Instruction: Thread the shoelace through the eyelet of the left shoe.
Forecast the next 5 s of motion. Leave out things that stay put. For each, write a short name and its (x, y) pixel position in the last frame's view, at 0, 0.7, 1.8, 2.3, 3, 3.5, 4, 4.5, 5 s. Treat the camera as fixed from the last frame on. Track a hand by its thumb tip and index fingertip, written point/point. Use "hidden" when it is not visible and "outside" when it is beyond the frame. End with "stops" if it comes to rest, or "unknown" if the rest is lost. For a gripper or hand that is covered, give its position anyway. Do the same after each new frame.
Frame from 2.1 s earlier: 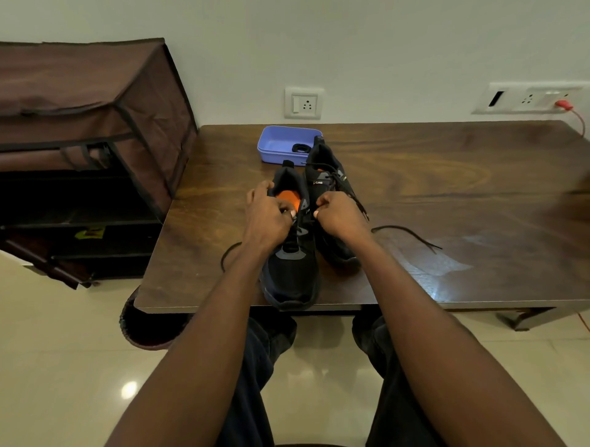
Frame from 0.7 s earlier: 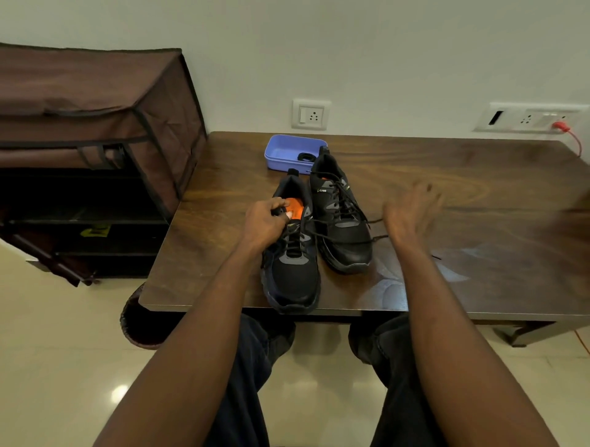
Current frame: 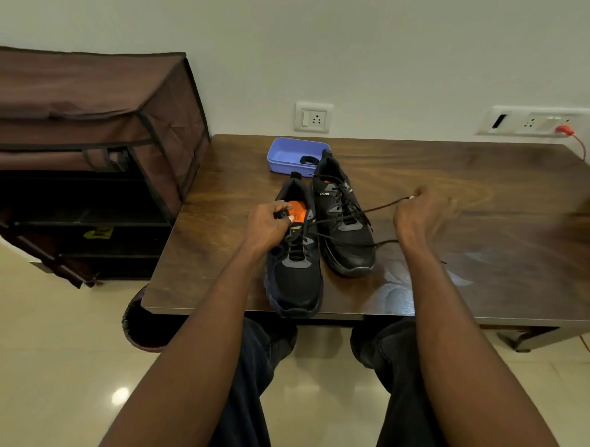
black shoelace: (327, 222) (315, 228) (302, 237) (304, 231) (298, 236) (291, 235) stops
left hand: (292, 216)/(290, 202) (291, 220)/(290, 203) (277, 214)/(297, 225) (261, 227)/(268, 222) (288, 220)/(286, 223) (279, 221)/(280, 220) (274, 223)/(277, 223) (277, 225)/(279, 224) (278, 227)/(279, 225)
right hand: (415, 202)/(418, 196) (358, 211)/(350, 215) (308, 203)/(301, 201) (365, 225)/(372, 229) (294, 225)/(290, 224) (309, 217)/(305, 223) (299, 222)/(293, 227) (297, 226)/(291, 224) (296, 232)/(288, 230)

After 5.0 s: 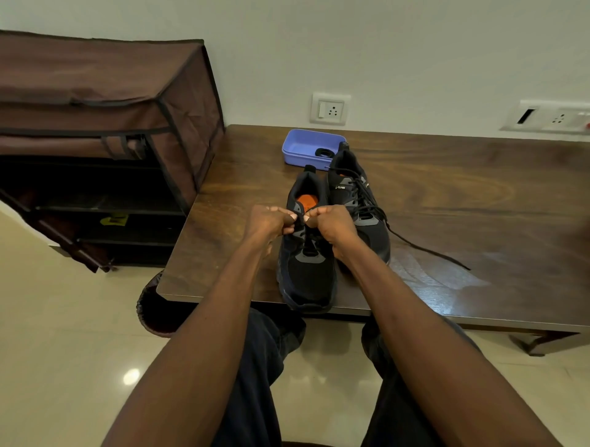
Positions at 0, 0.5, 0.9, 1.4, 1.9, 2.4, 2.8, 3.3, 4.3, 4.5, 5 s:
black shoelace: (306, 228) (307, 226) (296, 217) (295, 214) (302, 227) (307, 225) (318, 228) (310, 221) (306, 224) (302, 224) (300, 223)
left hand: (292, 220)/(293, 218) (292, 209)/(295, 214) (212, 193)/(205, 190) (224, 188)/(226, 179) (294, 216)/(295, 222) (284, 210)/(287, 216) (300, 203)/(308, 213) (276, 215)/(285, 210) (303, 204)/(300, 207) (285, 195)/(287, 197) (291, 208)/(295, 207)
right hand: (310, 226)/(303, 223) (317, 205)/(312, 200) (322, 203)/(315, 202) (319, 210)/(312, 206) (315, 213)/(312, 208) (332, 211)/(335, 211) (338, 203)/(327, 195) (376, 216)/(384, 217) (308, 205)/(302, 202) (320, 197)/(312, 196) (311, 211)/(301, 217)

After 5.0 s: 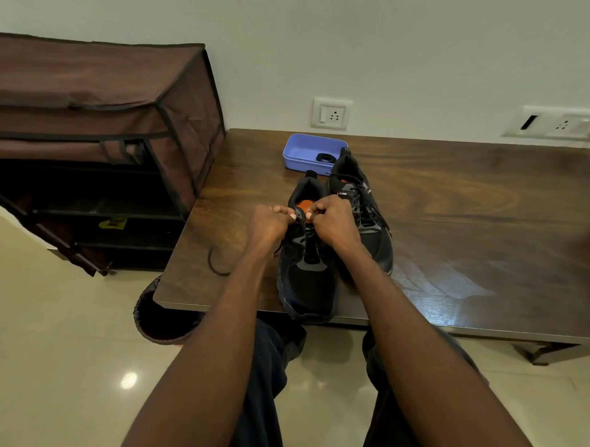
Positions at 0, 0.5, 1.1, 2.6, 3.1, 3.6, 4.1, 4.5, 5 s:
black shoelace: (301, 230) (303, 231) (285, 217) (297, 227) (298, 227) (303, 233) (307, 214) (310, 228) (311, 229)
left hand: (293, 215)/(296, 214) (294, 218)/(295, 214) (204, 202)/(204, 197) (279, 210)/(286, 211) (292, 243)/(286, 244) (276, 249)/(280, 245) (271, 211)/(274, 214) (312, 209)/(310, 189) (321, 207)/(326, 206)
right hand: (313, 218)/(302, 224) (305, 217)/(300, 221) (321, 200)/(325, 221) (324, 208)/(317, 215) (335, 213)/(330, 223) (318, 208)/(313, 218) (372, 198)/(363, 193) (333, 212)/(327, 211) (328, 204)/(328, 210)

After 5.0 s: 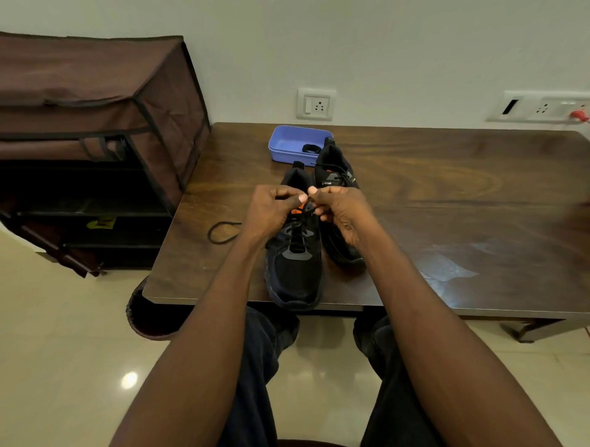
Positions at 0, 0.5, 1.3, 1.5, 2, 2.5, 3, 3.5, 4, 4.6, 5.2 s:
black shoelace: (294, 218) (297, 226) (299, 228) (298, 228) (299, 227) (298, 226) (315, 216) (317, 212) (301, 224) (307, 223) (311, 223)
left hand: (303, 196)/(308, 195) (299, 207)/(298, 208) (305, 202)/(291, 192) (295, 205)/(298, 214) (301, 209)/(302, 212) (305, 213)/(298, 206) (310, 226)/(295, 199) (312, 227)/(297, 201) (279, 211)/(280, 224) (301, 210)/(298, 227) (304, 208)/(316, 205)
right hand: (311, 193)/(311, 199) (320, 211)/(313, 217) (317, 214)/(314, 219) (315, 215)/(314, 219) (316, 214)/(316, 220) (319, 211)/(317, 212) (380, 197)/(393, 183) (384, 197)/(380, 207) (326, 208)/(324, 216) (324, 190)/(325, 204) (320, 212)/(321, 215)

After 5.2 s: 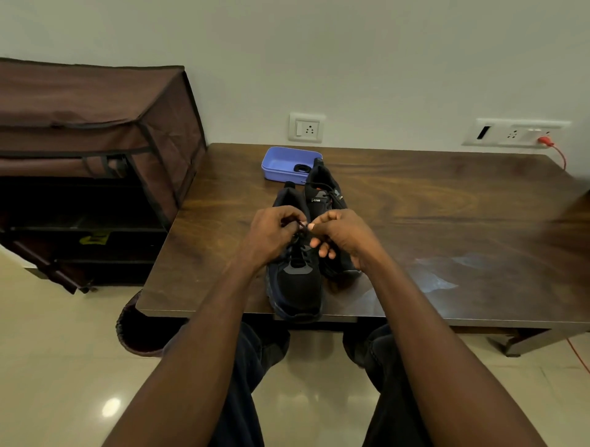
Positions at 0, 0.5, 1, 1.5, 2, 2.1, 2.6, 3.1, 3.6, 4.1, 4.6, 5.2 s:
black shoelace: (301, 238) (299, 226) (293, 231) (288, 230) (294, 224) (295, 225) (291, 233) (294, 235) (296, 225) stops
left hand: (294, 224)/(306, 220) (287, 221)/(289, 217) (284, 223)/(292, 227) (282, 207)/(284, 217) (229, 220)/(236, 216) (216, 228)/(228, 222) (279, 224)/(276, 222) (265, 228)/(268, 232) (291, 200)/(293, 212) (290, 210)/(300, 208) (294, 214)/(293, 211) (289, 210)/(287, 210)
right hand: (309, 227)/(310, 229) (329, 203)/(321, 184) (300, 218)/(295, 216) (297, 219)/(297, 205) (378, 198)/(374, 198) (390, 207)/(384, 210) (299, 227)/(301, 222) (324, 224)/(320, 231) (306, 196)/(305, 206) (305, 213)/(297, 195) (305, 214)/(306, 206) (294, 219)/(297, 216)

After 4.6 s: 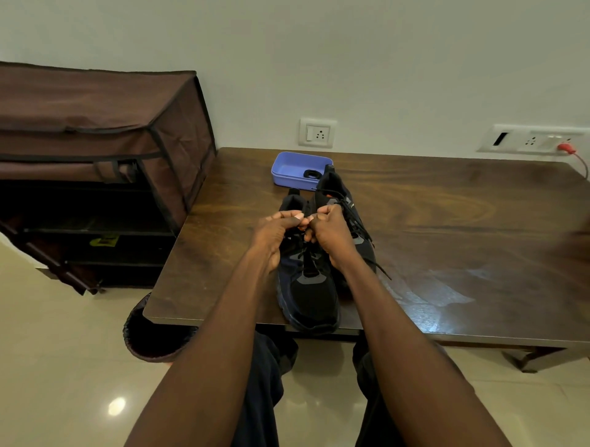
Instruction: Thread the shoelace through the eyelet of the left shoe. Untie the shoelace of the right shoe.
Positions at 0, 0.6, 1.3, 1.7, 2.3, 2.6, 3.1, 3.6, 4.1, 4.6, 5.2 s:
black sneaker with orange insole: (307, 264) (307, 264) (307, 264) (307, 264) (307, 264) (307, 264) (307, 264) (294, 268) (207, 245) stops
black shoelace: (307, 235) (304, 236) (307, 239) (307, 234) (306, 243) (308, 248) (206, 229) stops
left hand: (304, 223)/(304, 220) (299, 218)/(297, 219) (302, 224)/(300, 237) (303, 214)/(303, 223) (283, 213)/(285, 216) (281, 215)/(283, 218) (276, 209)/(279, 216) (236, 241)/(237, 243) (149, 253)/(148, 252) (185, 227)/(190, 217) (346, 237)/(335, 238)
right hand: (315, 222)/(316, 214) (304, 227)/(307, 225) (318, 227)/(310, 227) (313, 206)/(317, 232) (330, 262)/(336, 269) (337, 274)/(341, 288) (322, 251)/(343, 265) (271, 270)/(320, 244) (190, 239)/(232, 224) (220, 238)/(251, 226) (357, 231)/(358, 232)

